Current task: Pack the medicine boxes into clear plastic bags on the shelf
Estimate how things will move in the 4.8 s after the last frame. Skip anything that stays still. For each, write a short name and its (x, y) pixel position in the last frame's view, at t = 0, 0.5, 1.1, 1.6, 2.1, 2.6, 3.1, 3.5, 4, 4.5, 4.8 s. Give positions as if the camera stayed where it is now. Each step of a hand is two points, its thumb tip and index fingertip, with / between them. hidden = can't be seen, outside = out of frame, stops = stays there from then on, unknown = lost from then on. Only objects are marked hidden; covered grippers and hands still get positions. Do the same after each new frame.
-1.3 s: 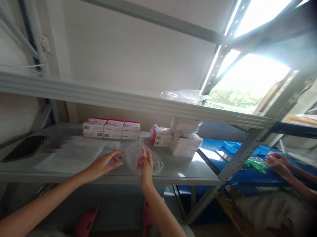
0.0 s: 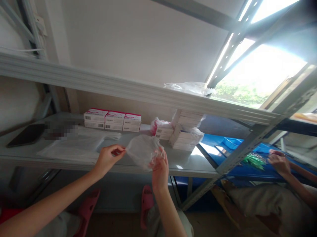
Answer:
clear plastic bag: (144, 151) (143, 150) (138, 156) (122, 161) (128, 160) (129, 151) (128, 142) (127, 138) (129, 142) (127, 146) (129, 149)
left hand: (125, 151)/(124, 153) (122, 151)/(123, 147) (116, 148)/(115, 149) (101, 137)/(100, 137) (110, 141)/(109, 142) (116, 134)/(113, 135) (115, 133)/(114, 134) (116, 138)/(117, 131) (124, 140)/(125, 139) (123, 147)/(124, 142) (125, 148)/(126, 146)
right hand: (158, 156)/(160, 147) (168, 152)/(164, 146) (159, 156)/(158, 149) (165, 159)/(167, 155) (167, 153)/(169, 156) (164, 146)/(165, 148) (141, 154)/(147, 146) (129, 149)/(137, 139) (133, 147)/(135, 142) (135, 149)/(133, 146) (134, 151)/(131, 148)

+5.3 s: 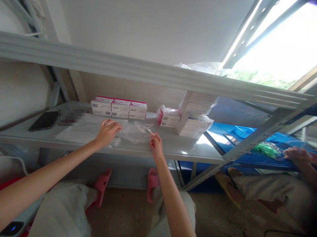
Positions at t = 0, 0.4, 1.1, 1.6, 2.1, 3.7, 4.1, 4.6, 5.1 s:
clear plastic bag: (134, 132) (138, 134) (141, 135) (139, 133) (147, 125) (140, 124) (124, 138) (122, 139) (117, 138)
left hand: (120, 129)/(121, 130) (118, 128)/(120, 130) (129, 124)/(130, 126) (135, 128)/(134, 118) (128, 136)/(124, 121) unknown
right hand: (152, 135)/(152, 136) (162, 135)/(163, 136) (162, 132)/(163, 127) (142, 123)/(143, 125) (157, 111)/(158, 111) (140, 98)/(137, 92) (116, 109)/(111, 104) unknown

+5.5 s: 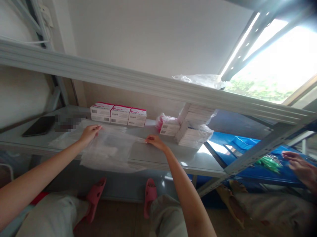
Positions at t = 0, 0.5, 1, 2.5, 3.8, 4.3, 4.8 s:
clear plastic bag: (110, 149) (107, 147) (104, 145) (97, 150) (86, 140) (89, 141) (88, 142)
left hand: (102, 126)/(103, 130) (104, 125)/(104, 129) (97, 123)/(93, 121) (70, 161)/(76, 169) (52, 143)/(54, 146) (45, 142)/(41, 140) (82, 132)/(86, 129)
right hand: (145, 141)/(146, 143) (147, 139)/(148, 138) (133, 160)/(136, 153) (101, 129)/(103, 125) (83, 118)/(85, 118) (80, 118)/(82, 116) (84, 126)/(84, 119)

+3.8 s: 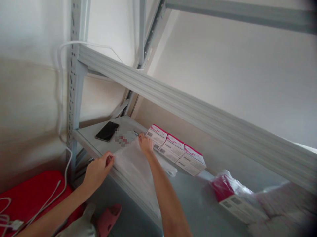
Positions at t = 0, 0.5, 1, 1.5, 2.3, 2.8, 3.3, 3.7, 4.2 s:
clear plastic bag: (136, 167) (136, 166) (142, 175) (145, 175) (141, 176) (147, 177) stops
left hand: (113, 158)/(112, 160) (111, 157)/(108, 152) (138, 157)/(141, 153) (139, 162)/(140, 153) (119, 155)/(118, 152) (118, 153)/(122, 146) (138, 159)/(140, 156) (139, 164)/(140, 154) (135, 163)/(138, 155)
right hand: (139, 137)/(140, 137) (138, 136)/(139, 134) (143, 151)/(143, 142) (148, 158)/(151, 151) (148, 158)/(153, 150) (118, 172)/(126, 159) (118, 179)/(132, 160) (149, 210)/(165, 194) (140, 159)/(138, 147)

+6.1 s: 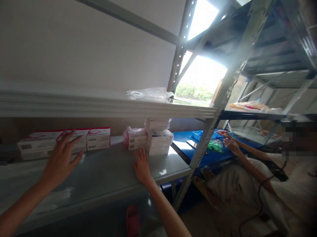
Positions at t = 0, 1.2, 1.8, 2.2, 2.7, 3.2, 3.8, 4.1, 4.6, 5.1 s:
clear plastic bag: (134, 134) (139, 134) (128, 134) (106, 155) (102, 160) (98, 160) (87, 171) (95, 166) (95, 171) (95, 173)
pink and white medicine box stack: (137, 140) (142, 140) (130, 140) (105, 165) (98, 170) (87, 175) stops
right hand: (137, 164)/(135, 150) (143, 149)/(139, 147) (133, 130)/(134, 129) (111, 147)/(112, 145) (112, 154)/(111, 154) (131, 153)/(130, 153) (100, 173)/(107, 173) (104, 179)/(108, 177) (113, 177)/(115, 180) (109, 181)/(102, 182)

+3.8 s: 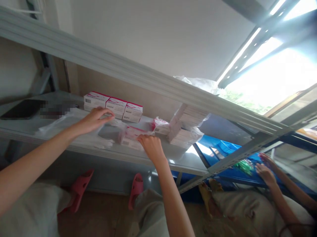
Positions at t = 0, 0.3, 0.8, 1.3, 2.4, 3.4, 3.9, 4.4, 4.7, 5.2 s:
clear plastic bag: (131, 133) (138, 131) (134, 136) (135, 137) (134, 143) (134, 147) stops
pink and white medicine box stack: (133, 138) (133, 138) (133, 138) (133, 138) (133, 138) (133, 138) (138, 135) (136, 136) (137, 136) (138, 130)
left hand: (115, 117)/(115, 116) (137, 144)/(142, 142) (124, 139)/(123, 141) (133, 141)/(140, 140) (131, 125)/(131, 128) (123, 161)/(124, 145) (136, 140)/(141, 130) (129, 136)/(131, 123) (129, 144)/(131, 124) (131, 138)/(133, 116)
right hand: (138, 139)/(141, 141) (139, 144)/(141, 145) (144, 146)/(144, 149) (141, 147)/(135, 146) (147, 131)/(143, 131) (147, 156)/(145, 147) (152, 143)/(151, 135) unknown

